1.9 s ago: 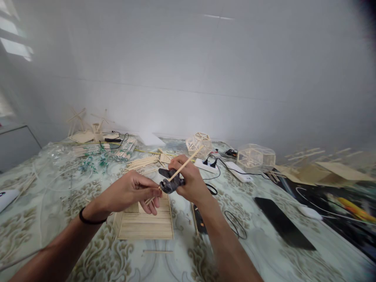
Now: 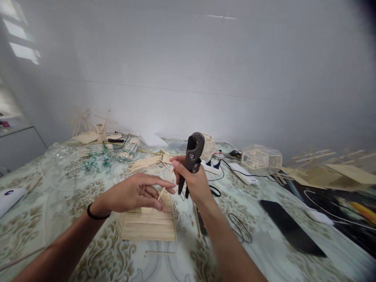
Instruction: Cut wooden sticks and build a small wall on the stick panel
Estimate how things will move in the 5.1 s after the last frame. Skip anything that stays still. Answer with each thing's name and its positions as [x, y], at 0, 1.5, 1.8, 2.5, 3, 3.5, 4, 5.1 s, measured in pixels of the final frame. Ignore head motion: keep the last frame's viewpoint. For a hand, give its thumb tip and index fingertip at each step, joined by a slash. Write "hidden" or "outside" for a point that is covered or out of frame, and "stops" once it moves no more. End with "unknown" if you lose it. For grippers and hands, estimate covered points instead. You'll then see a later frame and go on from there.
black hand cutter: [192, 157] [178, 159] [186, 159] [171, 181] [187, 158] [193, 155] [195, 154] [196, 154]
thin wooden stick: [161, 194] [159, 179] [159, 177] [160, 190] hidden hidden hidden hidden
left hand: [164, 208]/[175, 191] [163, 179]/[165, 187] [162, 178]/[163, 187] [163, 191]/[161, 204] [141, 177]/[138, 180] [137, 174]/[135, 178] [139, 179]/[138, 181] [145, 178]/[143, 179]
right hand: [173, 160]/[171, 162] [159, 170]/[164, 173] [172, 165]/[173, 168] [170, 175]/[170, 178] [178, 162]/[187, 174] [182, 159]/[192, 173] [184, 158]/[193, 171] [181, 158]/[185, 171]

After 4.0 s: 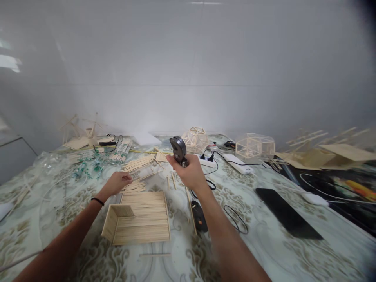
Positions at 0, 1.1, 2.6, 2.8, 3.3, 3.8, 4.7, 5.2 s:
black hand cutter: [179, 150] [180, 151] [154, 169] [166, 155] [157, 165] [162, 161] [159, 176] [156, 188]
thin wooden stick: hidden hidden [148, 168] [137, 161] [151, 165] [154, 159] [155, 165] [159, 178]
short wooden stick: hidden hidden hidden hidden [139, 188] [140, 187] [139, 192] [141, 198]
left hand: [131, 182]/[131, 183] [136, 179]/[135, 181] [141, 180]/[140, 179] [136, 172]/[135, 178] [144, 180]/[147, 185] [146, 180]/[149, 187] [143, 192]/[147, 196] [142, 204]/[147, 208]
right hand: [167, 156]/[179, 169] [164, 157]/[171, 169] [155, 170]/[146, 163] [152, 164]/[154, 167] [140, 169]/[144, 171] [143, 166]/[149, 170] [160, 173]/[151, 166] [155, 178]/[149, 174]

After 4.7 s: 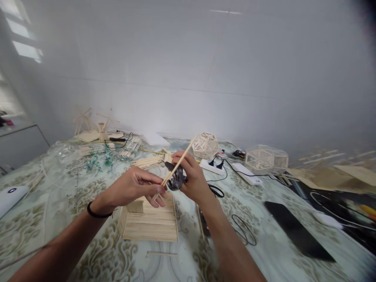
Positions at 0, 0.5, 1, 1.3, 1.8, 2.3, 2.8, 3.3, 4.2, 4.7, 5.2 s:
black hand cutter: [177, 176] [175, 187] [174, 178] [177, 167] [162, 177] [157, 184] [190, 159] [174, 166] [183, 161] [186, 165] [182, 172]
thin wooden stick: [177, 165] [181, 178] [176, 173] [173, 168] [159, 176] [150, 186] [149, 202] [155, 192] [162, 183] [152, 169] [149, 166]
short wooden stick: [161, 190] [162, 196] [156, 196] hidden hidden hidden hidden hidden hidden hidden hidden
left hand: [166, 190]/[168, 194] [165, 202]/[169, 206] [162, 194]/[162, 200] [144, 176]/[143, 178] [150, 183]/[162, 162] [148, 195]/[162, 166] [157, 199]/[169, 179] [164, 185]/[159, 176] [168, 179]/[167, 186] [157, 171]/[155, 175] [153, 166]/[152, 172]
right hand: [177, 173]/[171, 166] [173, 178]/[170, 173] [172, 176]/[174, 180] [177, 171]/[182, 175] [164, 182]/[168, 184] [160, 188]/[162, 188] [172, 162]/[171, 169] [158, 176]/[163, 182] [163, 170]/[169, 178] [176, 166]/[176, 174] [171, 178]/[173, 178]

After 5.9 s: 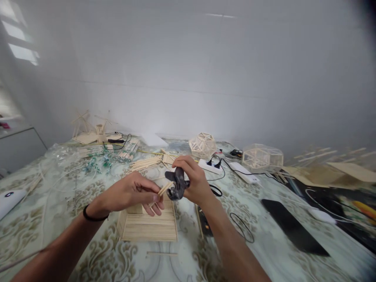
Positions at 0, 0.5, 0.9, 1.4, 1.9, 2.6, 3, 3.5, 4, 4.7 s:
black hand cutter: [177, 183] [174, 186] [171, 185] [186, 159] [189, 159] [191, 157] [193, 156] [157, 175] [152, 199] [159, 194]
thin wooden stick: hidden hidden hidden hidden hidden hidden hidden [159, 198] [159, 225] [187, 228]
left hand: [161, 197]/[164, 207] [162, 201]/[163, 211] [161, 199]/[160, 209] [139, 179]/[137, 183] unknown
right hand: [175, 177]/[172, 170] [171, 178]/[168, 172] [170, 179]/[172, 181] [179, 164]/[183, 174] [181, 162]/[189, 175] [182, 162]/[190, 174] [183, 161]/[190, 174] [163, 182]/[159, 177] [166, 213]/[160, 210] [172, 208]/[168, 205]

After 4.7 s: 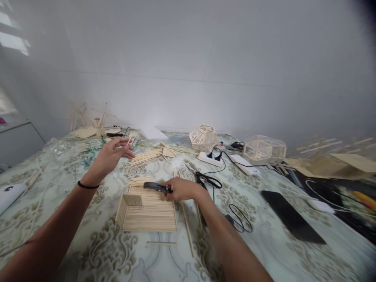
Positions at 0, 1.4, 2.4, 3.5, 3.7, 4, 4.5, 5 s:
black hand cutter: [157, 187] [219, 141] [202, 150] [174, 162] [171, 163] [163, 170] [156, 176] [190, 153]
thin wooden stick: [186, 219] [179, 168] [170, 152] [170, 160] [169, 160] [159, 169] [150, 181] [153, 184]
short wooden stick: [128, 143] [154, 184] [155, 176] hidden hidden hidden hidden hidden
left hand: [131, 146]/[130, 143] [168, 183]/[169, 191] [161, 174]/[164, 180] [141, 168]/[140, 168] [139, 176]/[136, 176] [145, 171]/[151, 163] [150, 190]/[161, 164] [158, 192]/[166, 176]
right hand: [171, 201]/[167, 198] [195, 148]/[196, 149] [186, 152]/[184, 154] [176, 167]/[179, 168] [174, 169]/[176, 167] [167, 174]/[169, 173] [162, 181]/[161, 177] [170, 156]/[168, 161]

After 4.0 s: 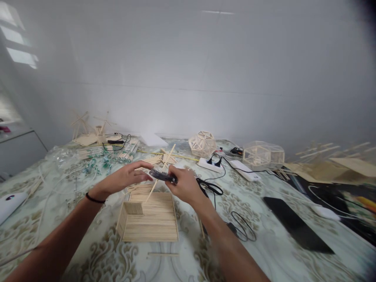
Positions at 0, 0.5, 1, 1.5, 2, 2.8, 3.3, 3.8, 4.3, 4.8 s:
black hand cutter: [163, 176] [157, 182] [189, 159] [174, 163] [179, 162] [175, 166] [203, 213] [182, 229] [192, 207] [200, 199]
thin wooden stick: [160, 175] [151, 187] [154, 190] [151, 189] [156, 179] [157, 187] [177, 233] [175, 239] [158, 225] [132, 194]
left hand: [146, 177]/[152, 169] [151, 196]/[161, 170] [159, 198]/[167, 182] [158, 180]/[154, 173] [160, 182]/[160, 182] [160, 183]/[159, 191] [173, 235]/[174, 252] [175, 243]/[175, 262] [161, 223]/[158, 247] [138, 185]/[137, 190]
right hand: [168, 180]/[169, 179] [162, 187]/[161, 183] [170, 163]/[168, 167] [157, 172]/[160, 178] [160, 172]/[163, 177] [156, 176]/[162, 182] [185, 203]/[183, 201] [178, 219]/[173, 210] [186, 205]/[193, 217] [190, 198]/[201, 210]

